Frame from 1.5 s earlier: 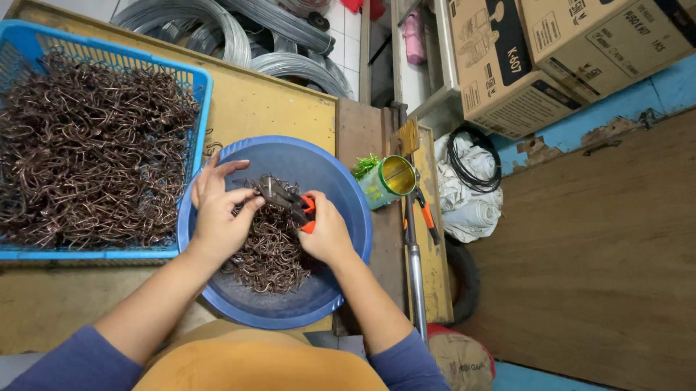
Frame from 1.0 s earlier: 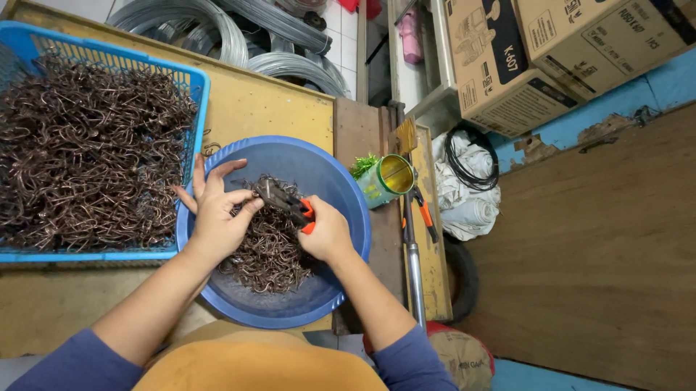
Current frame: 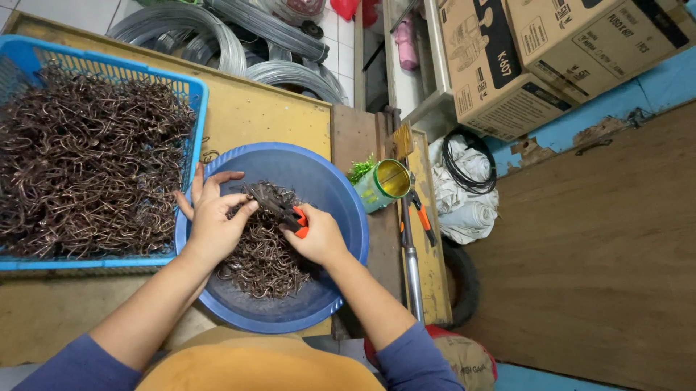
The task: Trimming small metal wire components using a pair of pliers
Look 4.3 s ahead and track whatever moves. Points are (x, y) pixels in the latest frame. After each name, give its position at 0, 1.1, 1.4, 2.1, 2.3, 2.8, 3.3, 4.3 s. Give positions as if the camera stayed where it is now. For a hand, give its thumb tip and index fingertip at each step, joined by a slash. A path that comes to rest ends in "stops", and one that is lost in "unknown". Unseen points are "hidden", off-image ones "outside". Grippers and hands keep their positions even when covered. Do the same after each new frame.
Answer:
orange and black cutting pliers: (290, 216) (289, 215) (289, 213) (286, 213) (286, 213) (299, 207) (302, 208) (298, 217)
small bent brown wire piece: (252, 199) (248, 194) (247, 194) (244, 193) (243, 193) (239, 190) hidden hidden
left hand: (257, 203)/(256, 203) (252, 198)/(249, 199) (252, 198)/(249, 200) (250, 197)/(246, 199) (251, 198)/(247, 200) (246, 194)/(243, 199) (274, 216)/(264, 220) (185, 182)/(179, 172)
right hand: (282, 233)/(292, 216) (276, 239)/(296, 207) (294, 236)/(290, 206) (284, 232)/(293, 218) (283, 232)/(295, 220) (305, 225)/(307, 206) (304, 219)/(311, 183) (309, 197)/(323, 216)

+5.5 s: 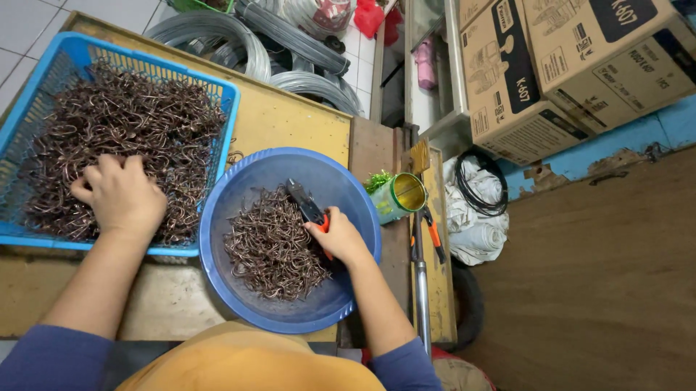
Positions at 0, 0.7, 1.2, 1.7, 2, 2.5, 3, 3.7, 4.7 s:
orange and black cutting pliers: (313, 215) (327, 205) (341, 211) (335, 210) (332, 210) (332, 208) (332, 208) (318, 202) (326, 204)
small bent brown wire piece: hidden hidden hidden hidden hidden (180, 173) (284, 212) (277, 209) (265, 192)
left hand: (150, 185)/(139, 168) (166, 187)/(140, 176) (174, 196)/(165, 176) (165, 192)/(169, 171) (181, 197)/(182, 190) (176, 167)/(184, 168) (284, 209)/(288, 207) (278, 218)/(275, 213) (264, 202)/(262, 207)
right hand: (306, 224)/(326, 213) (327, 218)/(335, 219) (337, 221)/(343, 221) (335, 219)/(342, 222) (334, 220)/(339, 222) (333, 218)/(340, 220) (334, 219)/(341, 219) (315, 221)/(317, 218) (326, 233)/(325, 216)

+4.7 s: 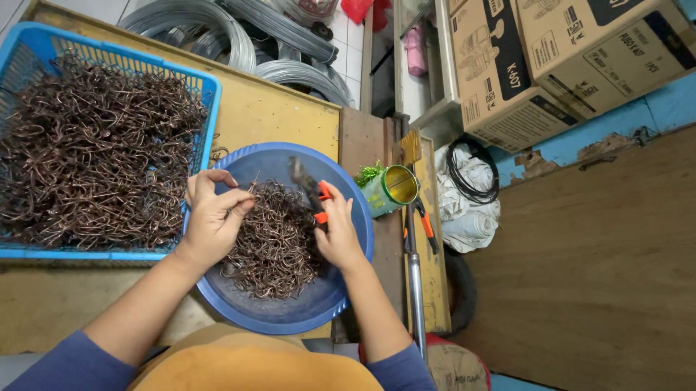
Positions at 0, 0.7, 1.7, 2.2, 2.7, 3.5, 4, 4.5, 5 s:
orange and black cutting pliers: (316, 200) (301, 203) (301, 206) (305, 208) (300, 211) stops
small bent brown wire piece: (252, 190) (257, 192) (262, 197) (270, 200) (263, 197) stops
left hand: (251, 201)/(250, 206) (257, 202)/(254, 202) (258, 204)/(259, 206) (266, 209)/(266, 214) (259, 205)/(258, 206) stops
right hand: (318, 230)/(316, 213) (316, 237)/(312, 221) (313, 233)/(310, 220) (312, 236)/(313, 199) (306, 238)/(308, 214) (309, 233)/(313, 202) (311, 236)/(312, 214) (313, 229)/(315, 198) (302, 229)/(311, 210)

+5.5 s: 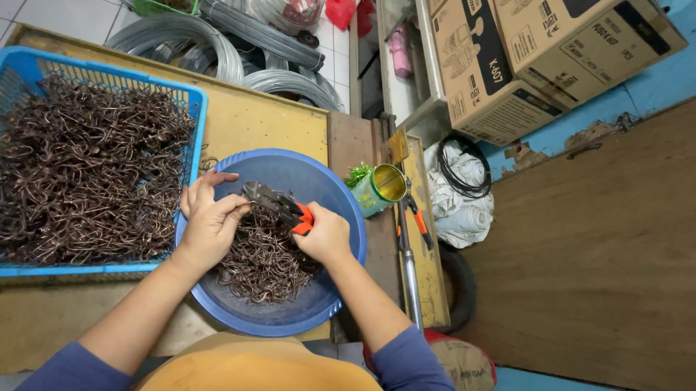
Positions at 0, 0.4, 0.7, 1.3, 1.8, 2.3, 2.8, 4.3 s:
orange and black cutting pliers: (289, 211) (300, 205) (307, 206) (304, 204) (300, 204) (301, 204) stops
small bent brown wire piece: hidden hidden hidden hidden hidden (69, 172) (146, 181) (251, 202)
left hand: (249, 207)/(247, 208) (247, 206)/(248, 212) (274, 235)/(275, 223) (160, 199)/(119, 170) (115, 217)/(112, 207) (66, 184)/(73, 170) (136, 192)/(131, 175) (246, 211)/(245, 197)
right hand: (297, 231)/(305, 220) (307, 222)/(314, 210) (312, 220)/(316, 206) (312, 219)/(309, 198) (311, 220)/(309, 206) (312, 222)/(309, 208) (314, 217)/(317, 219) (313, 219)/(317, 214)

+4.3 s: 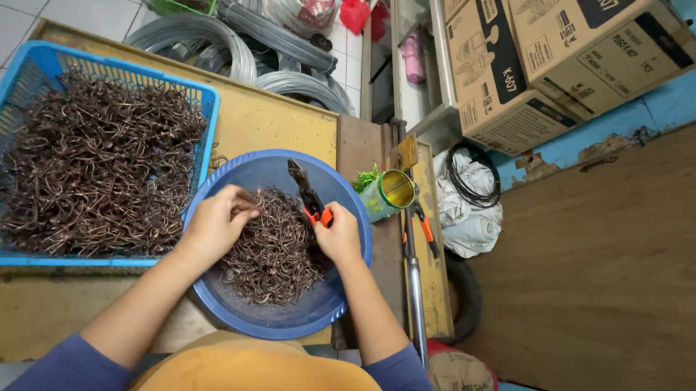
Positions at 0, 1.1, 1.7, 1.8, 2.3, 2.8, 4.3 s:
orange and black cutting pliers: (313, 206) (318, 205) (297, 210) stops
small bent brown wire piece: (258, 203) (258, 192) (242, 183) (242, 185) (249, 189) (246, 187) (255, 193)
left hand: (253, 212)/(253, 198) (251, 204)/(256, 202) (233, 191)/(230, 170) (233, 192)/(228, 172) (237, 196)/(238, 181) (235, 192)/(237, 176) (243, 197)/(246, 185)
right hand: (319, 223)/(323, 218) (307, 223)/(315, 223) (307, 244)/(303, 226) (306, 244)/(302, 226) (307, 243)/(302, 226) (311, 238)/(307, 221) (308, 237)/(304, 223)

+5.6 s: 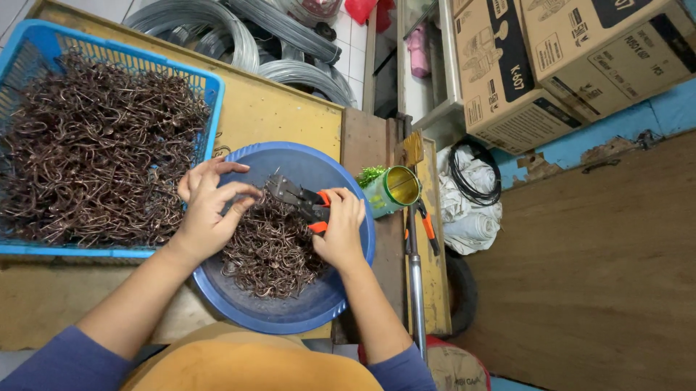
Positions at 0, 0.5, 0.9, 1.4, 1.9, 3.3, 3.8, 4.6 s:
left hand: (252, 195)/(258, 192) (257, 198)/(255, 198) (254, 198)/(252, 198) (256, 200)/(253, 199) (253, 197)/(249, 197) (239, 185)/(241, 164) (150, 198)/(153, 185) (168, 165)/(172, 147)
right hand: (319, 235)/(322, 194) (317, 231)/(318, 200) (310, 231)/(315, 202) (302, 228)/(314, 204) (304, 233)/(312, 216) (318, 226)/(329, 183) (314, 229)/(320, 189) (314, 229)/(321, 188)

